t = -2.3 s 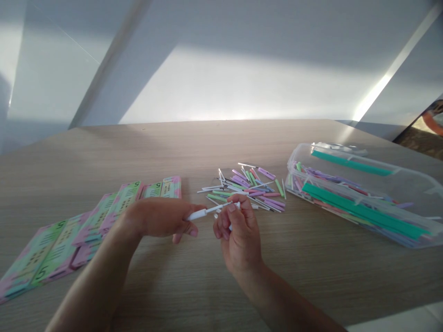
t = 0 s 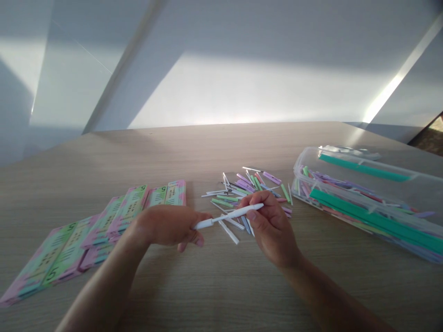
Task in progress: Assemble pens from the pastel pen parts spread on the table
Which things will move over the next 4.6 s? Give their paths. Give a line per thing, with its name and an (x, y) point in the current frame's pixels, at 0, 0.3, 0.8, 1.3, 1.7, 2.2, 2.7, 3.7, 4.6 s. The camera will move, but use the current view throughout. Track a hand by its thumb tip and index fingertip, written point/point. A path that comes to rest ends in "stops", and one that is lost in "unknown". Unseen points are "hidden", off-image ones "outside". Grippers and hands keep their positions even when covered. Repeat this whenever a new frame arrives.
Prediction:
white pen body with ink refill: (205, 224) (206, 226) (206, 227) (206, 231) stops
white tapered pen barrel: (245, 210) (235, 218) (231, 221) (230, 224) (230, 226) (229, 229) (226, 230) (227, 231) (220, 230)
left hand: (197, 241)/(211, 237) (198, 245)/(215, 237) (198, 246)/(215, 237) (198, 250)/(215, 238) (196, 246)/(215, 237) (196, 246)/(211, 237) (196, 251)/(212, 235) stops
right hand: (251, 212)/(256, 209) (241, 220)/(245, 217) (235, 224)/(239, 221) (232, 229)/(231, 223) (230, 232)/(229, 228) (224, 232)/(226, 234) (224, 234)/(225, 235) (223, 237)/(223, 232) (224, 233)/(225, 239)

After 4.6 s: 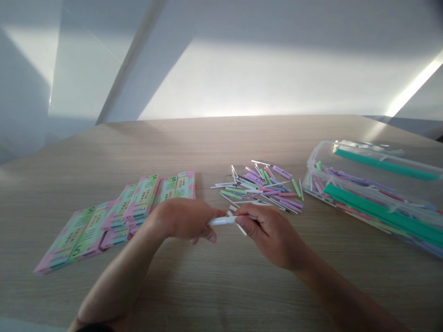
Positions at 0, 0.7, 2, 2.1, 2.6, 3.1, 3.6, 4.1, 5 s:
white tapered pen barrel: (233, 219) (247, 217) (234, 215) (235, 216) (231, 219) (231, 221) (229, 221) (244, 216) (262, 207)
right hand: (238, 222)/(237, 228) (249, 225)/(248, 221) (243, 220)/(239, 222) (244, 222)/(239, 223) (239, 223)/(235, 226) (237, 226)/(237, 227) (235, 225)/(236, 226) (240, 224)/(239, 216) (264, 210)/(253, 201)

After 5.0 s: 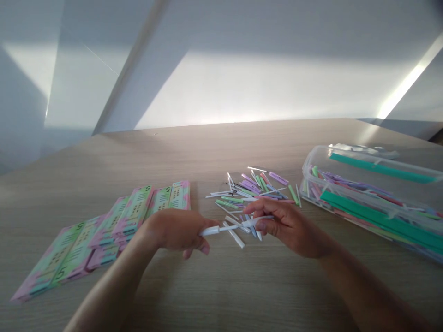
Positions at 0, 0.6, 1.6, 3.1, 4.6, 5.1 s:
white tapered pen barrel: (255, 220) (255, 213) (239, 200) (226, 207) (280, 233) (265, 239)
right hand: (257, 224)/(247, 214) (262, 214)/(249, 209) (241, 201)/(240, 201) (226, 208)/(223, 207) (257, 227)/(255, 228) (244, 231)/(244, 231)

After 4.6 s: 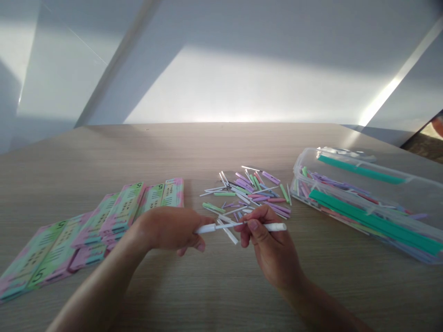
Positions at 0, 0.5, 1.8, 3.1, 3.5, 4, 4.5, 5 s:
white tapered pen barrel: (273, 227) (260, 233) (239, 196) (280, 221) (259, 233) (257, 236) (251, 236) (248, 247)
white tapered pen barrel: hidden hidden hidden (256, 218) (236, 226) (234, 228) (232, 230) (232, 234)
left hand: (199, 247)/(215, 239) (200, 249)/(212, 244) (196, 243)/(212, 238) (197, 245)/(212, 238) (198, 248)/(212, 242) (198, 248)/(210, 241) (197, 252)/(209, 238) (198, 256)/(212, 243)
right hand: (252, 222)/(250, 223) (239, 226)/(239, 226) (243, 198)/(243, 195) (260, 220)/(258, 218) (237, 231)/(236, 227) (236, 234)/(233, 229) (229, 234)/(231, 239) (234, 243)/(231, 236)

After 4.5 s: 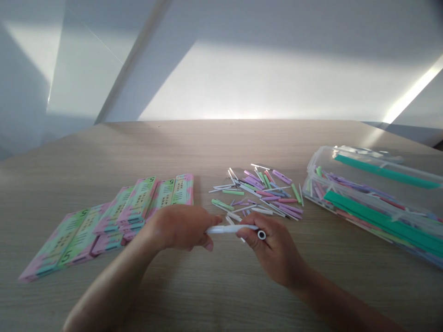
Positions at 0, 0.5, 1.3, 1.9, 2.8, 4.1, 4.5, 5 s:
white tapered pen barrel: (262, 235) (258, 246) (253, 241) (256, 239) (256, 251) (260, 242) (258, 250) (258, 246)
left hand: (206, 247)/(219, 233) (208, 251)/(221, 238) (209, 251)/(220, 236) (210, 253)/(224, 238) (209, 253)/(222, 241) (211, 256)/(223, 244) (212, 255)/(225, 246) (211, 252)/(223, 244)
right hand: (239, 232)/(241, 236) (244, 241)/(241, 233) (238, 239)/(238, 237) (238, 239)/(237, 237) (240, 241)/(240, 236) (241, 240)/(244, 242) (241, 245)/(243, 238) (242, 239)/(245, 244)

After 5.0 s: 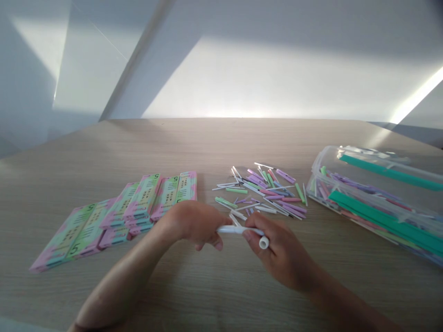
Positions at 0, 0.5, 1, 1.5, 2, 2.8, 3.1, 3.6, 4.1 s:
white pen body with ink refill: (226, 230) (229, 230) (229, 227) (228, 224) (225, 221) stops
white tapered pen barrel: (264, 243) (274, 237) (290, 221) (293, 213) (301, 207) (292, 219) (294, 217) (299, 217) (301, 215)
white tapered pen barrel: (248, 231) (251, 231) (256, 227) (266, 218) (269, 210) (266, 217) (266, 217) (270, 218) (272, 216)
left hand: (217, 248)/(228, 240) (218, 250)/(231, 240) (218, 243)/(232, 237) (219, 243)/(228, 237) (217, 238)/(230, 231) stops
right hand: (248, 236)/(251, 240) (248, 235)/(246, 228) (265, 220)/(253, 219) (272, 220)/(264, 217) (281, 207)/(271, 206) (270, 222)/(260, 213) (273, 218)/(264, 215) (281, 216)/(270, 216) (284, 213)/(267, 214)

